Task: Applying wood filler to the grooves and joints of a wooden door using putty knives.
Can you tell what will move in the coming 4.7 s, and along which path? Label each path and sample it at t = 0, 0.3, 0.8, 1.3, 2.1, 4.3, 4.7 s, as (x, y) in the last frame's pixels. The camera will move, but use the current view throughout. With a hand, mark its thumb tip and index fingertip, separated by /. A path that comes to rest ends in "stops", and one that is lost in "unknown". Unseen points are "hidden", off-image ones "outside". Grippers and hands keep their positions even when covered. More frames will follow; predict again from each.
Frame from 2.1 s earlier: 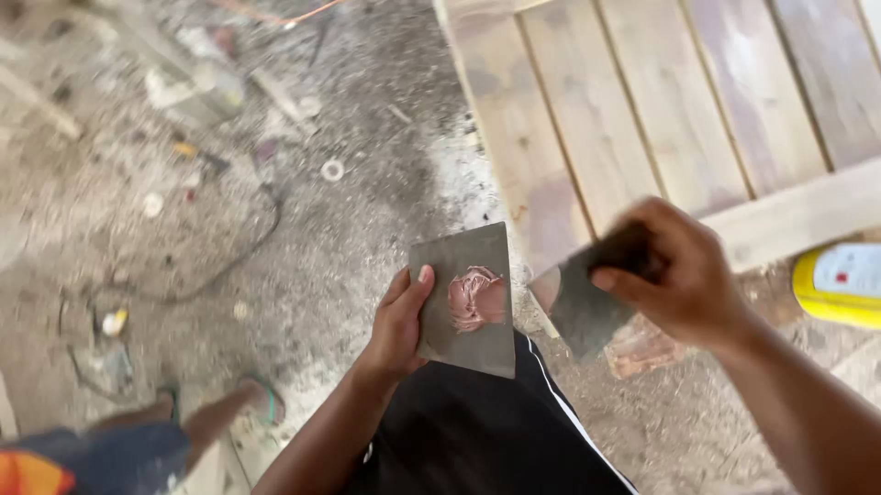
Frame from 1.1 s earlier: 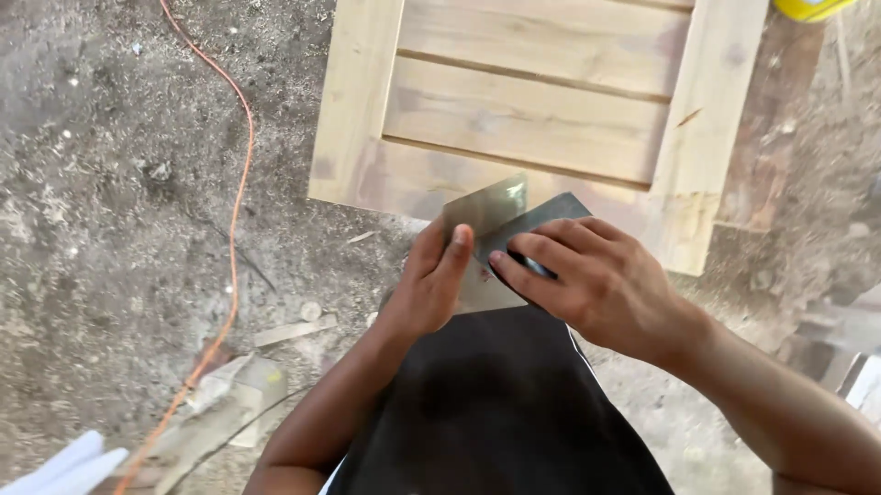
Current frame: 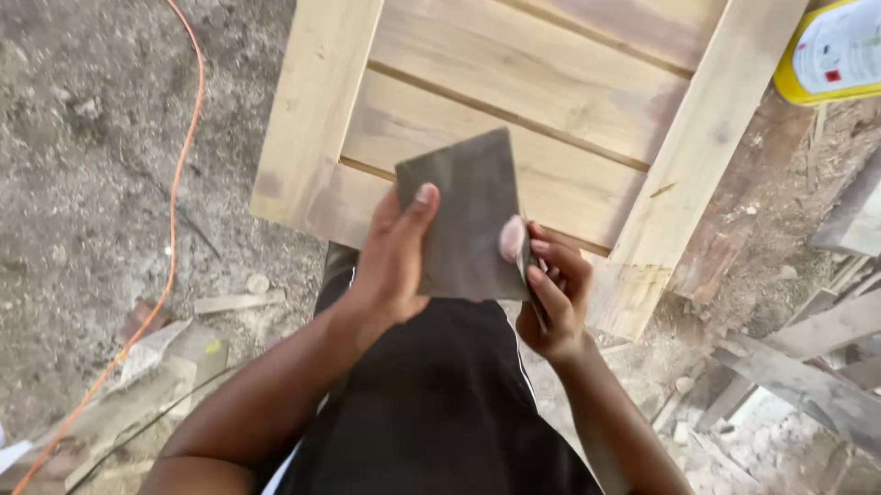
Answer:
grey metal putty blade with pink filler: (464, 220) (441, 202) (468, 171) (454, 158) (247, 177) hidden hidden
dark metal putty scraper: (534, 286) (556, 249) (530, 274) (515, 262) (721, 215) (585, 240) (584, 244)
left hand: (422, 187)/(446, 175) (397, 163)/(427, 158) (458, 176)/(469, 166) (448, 178)/(460, 159) (211, 202)/(154, 161) unknown
right hand: (525, 278)/(535, 273) (562, 259)/(547, 234) (520, 331)/(487, 298) (503, 324)/(467, 293) (717, 244)/(733, 194) (595, 238)/(587, 239) (595, 242)/(590, 246)

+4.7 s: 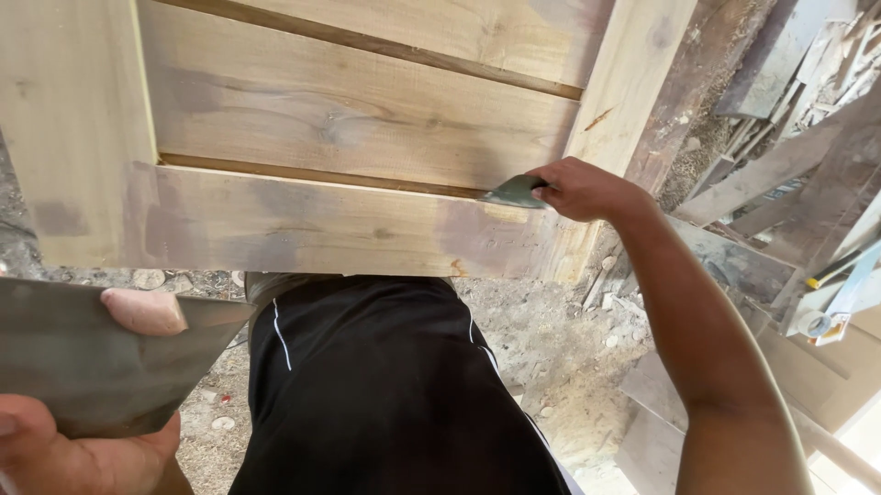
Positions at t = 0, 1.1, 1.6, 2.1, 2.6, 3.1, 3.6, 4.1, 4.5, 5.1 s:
grey metal putty blade with pink filler: hidden hidden (65, 349) (111, 263) (92, 196) outside (35, 120) outside outside outside
dark metal putty scraper: (519, 193) (519, 180) (524, 192) (554, 138) (304, 407) (365, 186) (193, 146) (222, 216) (236, 208) (208, 182)
right hand: (531, 191)/(524, 191) (534, 181)/(527, 179) (539, 194)/(532, 195) (562, 170)/(575, 116) (359, 485)/(312, 480) (377, 213)/(381, 168) (215, 182)/(147, 149) (237, 204)/(192, 159) (237, 197)/(184, 163) (242, 157)/(237, 160)

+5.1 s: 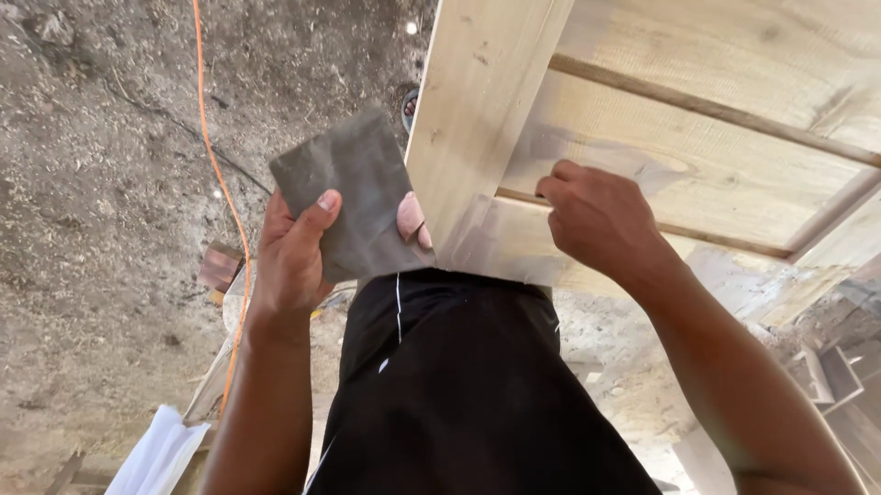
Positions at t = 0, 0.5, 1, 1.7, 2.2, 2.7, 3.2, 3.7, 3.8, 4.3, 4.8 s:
grey metal putty blade with pink filler: (351, 198) (337, 199) (363, 201) (428, 214) (475, 226) (364, 191) (349, 208) (356, 213) (360, 212) (361, 210) (364, 204)
dark metal putty scraper: (526, 223) (509, 200) (511, 198) (591, 239) (615, 270) (549, 199) (523, 188) (506, 196) (509, 197) (508, 196) hidden
left hand: (329, 195)/(334, 160) (318, 199)/(321, 163) (337, 201)/(344, 168) (414, 206)/(430, 173) (466, 216)/(476, 188) (340, 193)/(351, 148) (322, 206)/(330, 170) (330, 213)/(334, 179) (335, 214)/(341, 181) (339, 208)/(345, 171) (341, 205)/(351, 171)
right hand: (568, 211)/(555, 208) (539, 216)/(529, 210) (542, 219)/(533, 210) (599, 261)/(571, 242) (570, 331)/(542, 296) (573, 203)/(534, 195) (556, 196)/(513, 191) (551, 204)/(511, 204) (559, 204)/(515, 204) (540, 206)/(517, 207) (560, 203)/(523, 206)

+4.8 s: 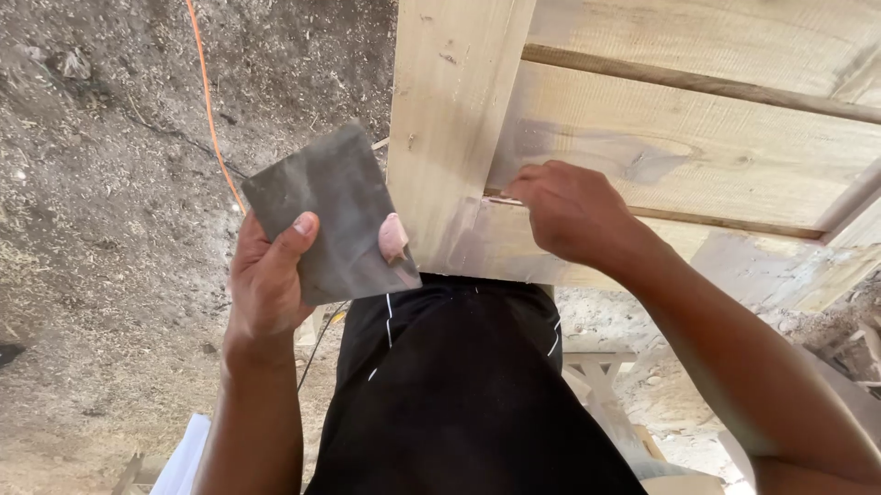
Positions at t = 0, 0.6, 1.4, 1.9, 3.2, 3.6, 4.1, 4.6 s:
grey metal putty blade with pink filler: (332, 217) (330, 219) (319, 234) (329, 298) (160, 284) outside hidden hidden
dark metal putty scraper: hidden hidden (502, 221) (508, 253) (415, 301) (290, 205) outside hidden
left hand: (306, 221)/(316, 185) (303, 221)/(308, 183) (294, 235)/(306, 198) (303, 303)/(310, 266) (100, 283)/(143, 228) outside unknown
right hand: (546, 198)/(511, 203) (544, 204)/(502, 205) (531, 239)/(504, 221) (478, 260)/(473, 229) (433, 307)/(434, 255) (331, 209)/(328, 156) outside unknown

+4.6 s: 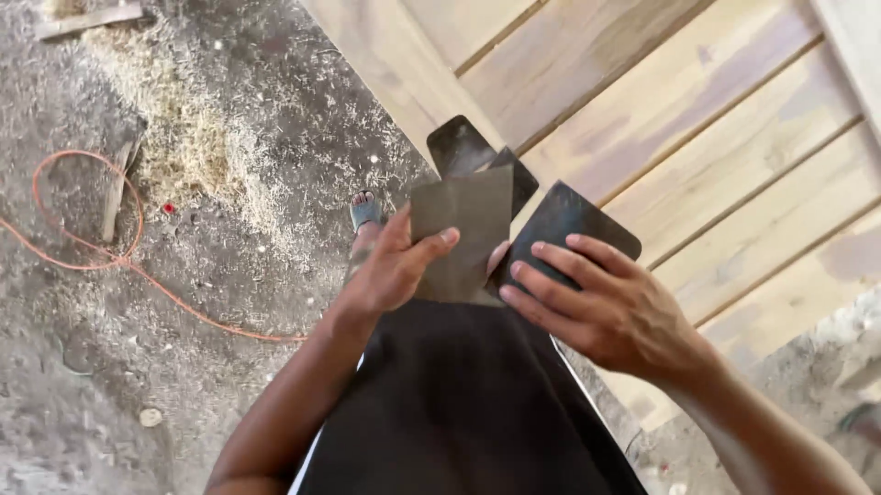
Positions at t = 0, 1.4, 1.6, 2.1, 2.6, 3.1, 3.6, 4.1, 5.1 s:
grey metal putty blade with pink filler: (461, 237) (412, 176) (426, 182) (418, 173) (399, 171) (181, 89) outside outside outside
dark metal putty scraper: (567, 247) (678, 211) (636, 231) (637, 257) (560, 212) (308, 111) outside outside outside
left hand: (449, 222)/(452, 189) (403, 178)/(415, 143) (418, 184)/(430, 150) (412, 179)/(420, 141) (379, 164)/(384, 136) (149, 83)/(155, 65) outside outside outside
right hand: (547, 302)/(511, 280) (687, 232)/(678, 212) (646, 248)/(638, 227) (635, 271)/(637, 242) (559, 222)/(562, 189) (314, 117)/(294, 79) outside outside outside

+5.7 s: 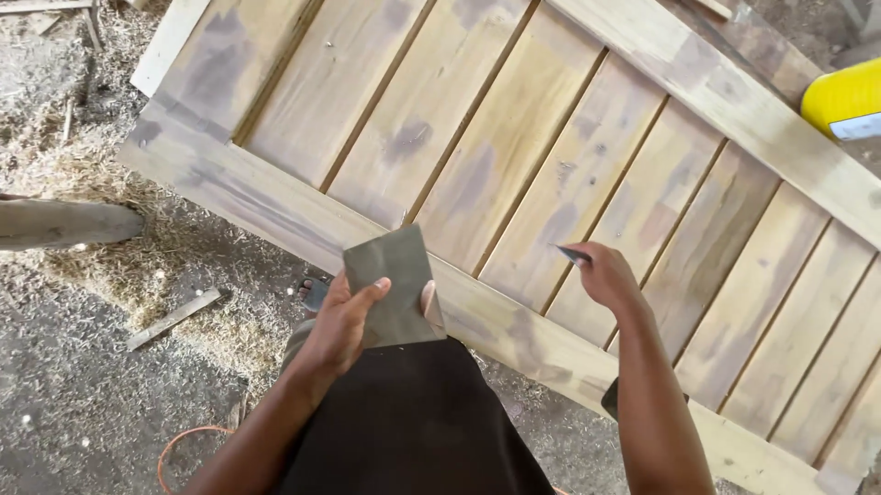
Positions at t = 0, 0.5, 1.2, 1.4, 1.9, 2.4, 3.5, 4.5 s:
grey metal putty blade with pink filler: (395, 287) (282, 313) (267, 306) (288, 282) (273, 297) (266, 335) (223, 252) outside
dark metal putty scraper: (574, 254) (549, 127) (532, 128) (515, 167) (531, 107) (508, 31) (386, 142) outside
left hand: (385, 282)/(391, 258) (269, 317)/(269, 296) (255, 307)/(255, 285) (271, 288)/(268, 260) (257, 300)/(255, 279) (251, 339)/(249, 318) (200, 248)/(205, 225) outside
right hand: (583, 258)/(569, 247) (553, 145)/(530, 138) (543, 136)/(538, 122) (527, 176)/(519, 162) (538, 107)/(525, 98) (509, 45)/(489, 41) (392, 142)/(382, 122) outside

